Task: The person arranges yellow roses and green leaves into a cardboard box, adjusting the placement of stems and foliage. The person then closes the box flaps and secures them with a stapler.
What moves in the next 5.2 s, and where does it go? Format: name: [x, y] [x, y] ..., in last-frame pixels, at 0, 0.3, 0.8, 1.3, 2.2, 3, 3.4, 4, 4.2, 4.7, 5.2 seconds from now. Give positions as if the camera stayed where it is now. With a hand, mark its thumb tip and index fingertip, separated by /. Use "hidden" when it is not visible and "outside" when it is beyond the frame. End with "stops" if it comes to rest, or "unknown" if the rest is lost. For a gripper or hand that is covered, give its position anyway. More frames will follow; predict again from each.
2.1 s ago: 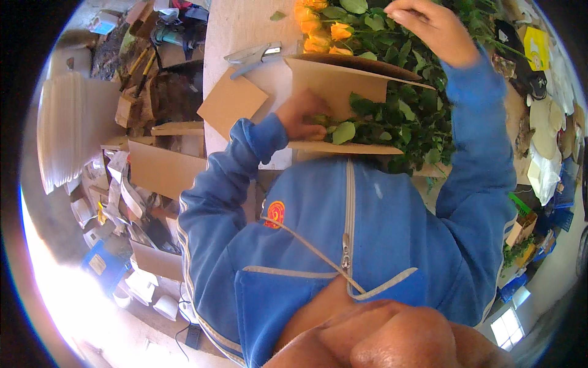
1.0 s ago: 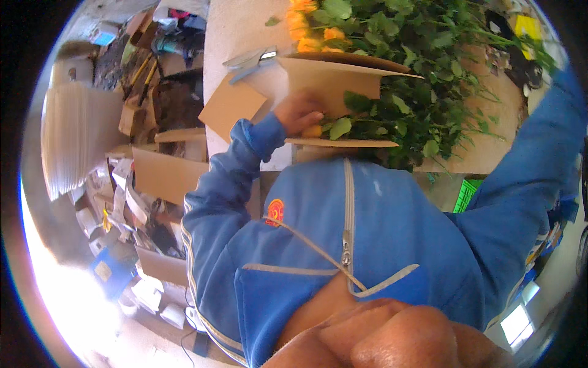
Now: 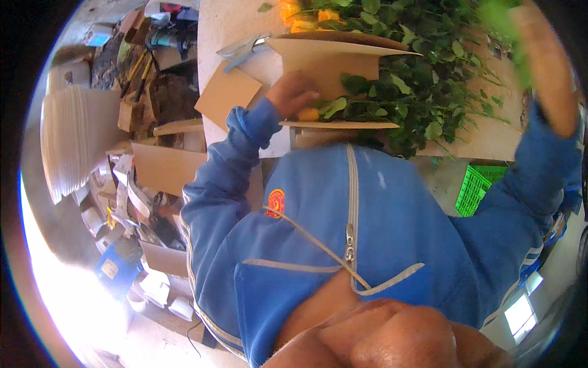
corrugated cardboard divider: [344, 39] [344, 39] [344, 39] [344, 39] [344, 39] [344, 39] [344, 39] [344, 39] [344, 39] [344, 39] [315, 73]
yellow rose with leafy stem: [503, 18] [311, 77] [311, 84] [311, 91] hidden hidden hidden hidden hidden hidden hidden
yellow rose with leafy stem: hidden [326, 16] [326, 16] [331, 19] [305, 80] hidden hidden hidden hidden hidden hidden
yellow rose with leafy stem: hidden hidden hidden hidden [291, 13] [291, 13] [291, 13] [290, 85] [304, 61] [309, 63] hidden
left hand: [315, 99]/[313, 91] [318, 94]/[313, 67] [319, 102]/[321, 88] [318, 104]/[317, 84] [314, 91]/[310, 68] [317, 90]/[322, 77] [318, 90]/[321, 76] stops
right hand: [478, 37]/[468, 12] [347, 84]/[345, 77] [382, 97]/[365, 79] [366, 35]/[362, 27] [384, 82]/[381, 72] [371, 76]/[363, 64] [366, 13]/outside [423, 84]/[414, 71] [387, 73]/[382, 67] [389, 73]/[377, 67] [342, 81]/[328, 63]

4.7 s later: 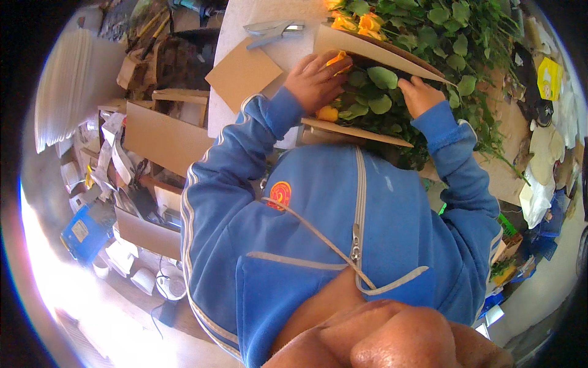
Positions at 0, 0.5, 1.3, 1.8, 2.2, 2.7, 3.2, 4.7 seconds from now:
corrugated cardboard divider: [395, 50] [346, 77] [346, 91] [355, 94] [353, 93] [354, 93] [356, 89] [363, 79]
yellow rose with leafy stem: hidden hidden hidden hidden hidden hidden [577, 127] [326, 110]
left hand: [339, 88]/[345, 74] [339, 92]/[342, 77] [308, 80]/[302, 63] [344, 123]/[367, 95] [340, 124]/[366, 95] [334, 118]/[362, 93] [338, 117]/[363, 92] [330, 91]/[343, 82]
right hand: [409, 93]/[400, 84] [377, 93]/[365, 70] [331, 115]/[325, 77] [436, 72]/[431, 61] [403, 50]/[394, 31] [515, 16]/[519, 11] unknown

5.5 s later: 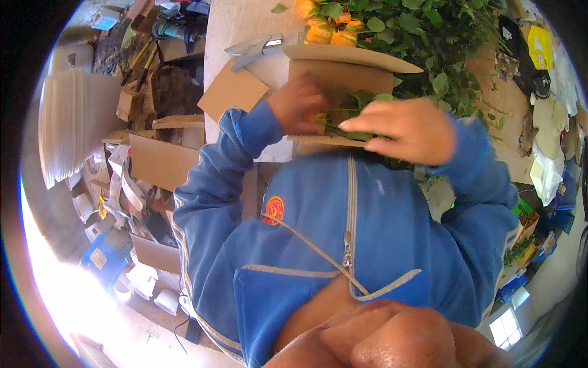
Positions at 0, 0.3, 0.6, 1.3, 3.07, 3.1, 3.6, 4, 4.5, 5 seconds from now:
small yellow rose with leafy stem: hidden hidden hidden hidden hidden hidden [314, 63] [309, 58] [510, 186] [547, 241]
yellow rose with leafy stem: hidden [351, 25] [354, 24] [392, 35] [313, 101] [314, 99] hidden hidden hidden hidden
left hand: [318, 131]/[324, 107] [322, 125]/[322, 109] [323, 116]/[321, 109] [326, 106]/[324, 85] [315, 105]/[317, 79] [317, 106]/[317, 76] [318, 107]/[319, 88] [312, 101]/[320, 85] [305, 97]/[310, 79] [293, 91]/[299, 76]
right hand: [378, 135]/[358, 118] [386, 27]/[378, 12] [393, 29]/[385, 13] [448, 64]/[435, 27] [362, 118]/[348, 97] [358, 113]/[347, 90] [348, 102]/[341, 73] [367, 74]/[365, 66] [581, 163]/[581, 155] [552, 194]/[549, 194]

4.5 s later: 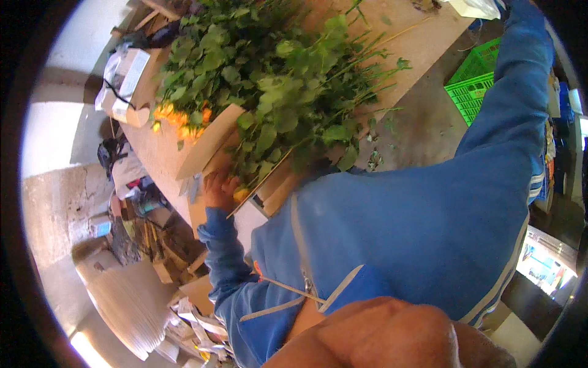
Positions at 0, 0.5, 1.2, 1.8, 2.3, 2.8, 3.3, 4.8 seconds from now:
small yellow rose with leafy stem: [426, 62] [531, 49] hidden hidden hidden hidden hidden hidden
yellow rose with leafy stem: hidden hidden hidden [204, 61] [217, 119] [213, 79] [213, 3] [221, 157]
left hand: [235, 180]/[227, 168] [228, 182]/[222, 171] [242, 182]/[233, 172] stops
right hand: outside [489, 14]/[489, 17] [216, 51]/[213, 48] [223, 62]/[220, 63] [233, 110]/[229, 99] [206, 12]/[206, 0] [213, 4]/outside [237, 143]/[232, 141]

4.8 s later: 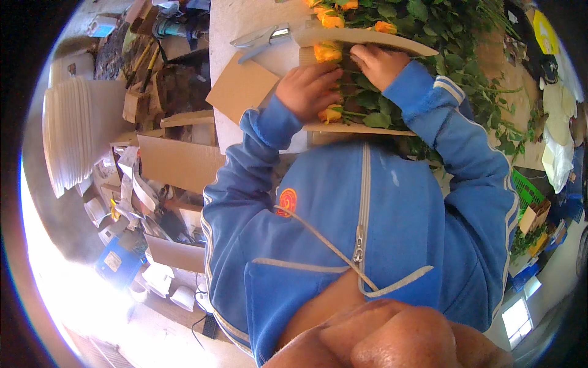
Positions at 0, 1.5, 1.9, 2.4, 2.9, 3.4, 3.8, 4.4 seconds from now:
square cardboard sheet: [242, 88] [208, 98] [308, 59] [341, 80] [341, 84] [340, 80] [340, 82] [333, 82]
left hand: [332, 98]/[340, 80] [182, 125]/[178, 121] [240, 40]/[245, 24] [310, 90]/[281, 54] [318, 95]/[308, 61] [322, 98]/[303, 61] [309, 106]/[302, 76] [273, 122]/[271, 94]
right hand: [357, 59]/[356, 53] [350, 68]/[340, 45] [354, 71]/[347, 50] [352, 68]/[344, 50] [378, 66]/[367, 40] [327, 107]/[312, 59] stops

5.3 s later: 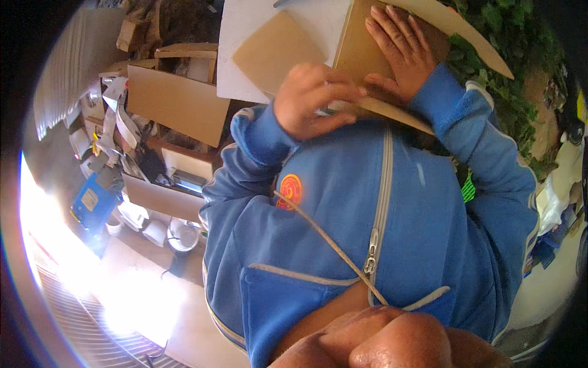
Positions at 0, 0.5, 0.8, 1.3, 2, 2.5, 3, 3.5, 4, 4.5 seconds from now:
corrugated cardboard box wrap: [393, 63] [396, 62] [401, 57] [397, 57] [397, 50] [380, 51] [379, 46] [384, 44] [357, 39] [367, 43]
square cardboard sheet: [390, 52] [395, 53] [398, 39] [398, 39] [398, 39] hidden hidden hidden hidden hidden
left hand: [342, 110]/[349, 87] [346, 104]/[351, 99] [352, 51]/[351, 46] [348, 49]/[348, 39] [376, 60]/[403, 54] [362, 53]/[376, 32] [336, 60]/[314, 3] [362, 66]/[386, 54] [381, 68]/[397, 40] [382, 72]/[399, 36]
right hand: [364, 75]/[365, 19] [361, 73]/[364, 22] [380, 65]/[371, 11] [375, 71]/[368, 19] [432, 17]/[443, 4] [397, 53]/[408, 48] [388, 74]/[377, 56] [493, 52]/[493, 53] outside outside

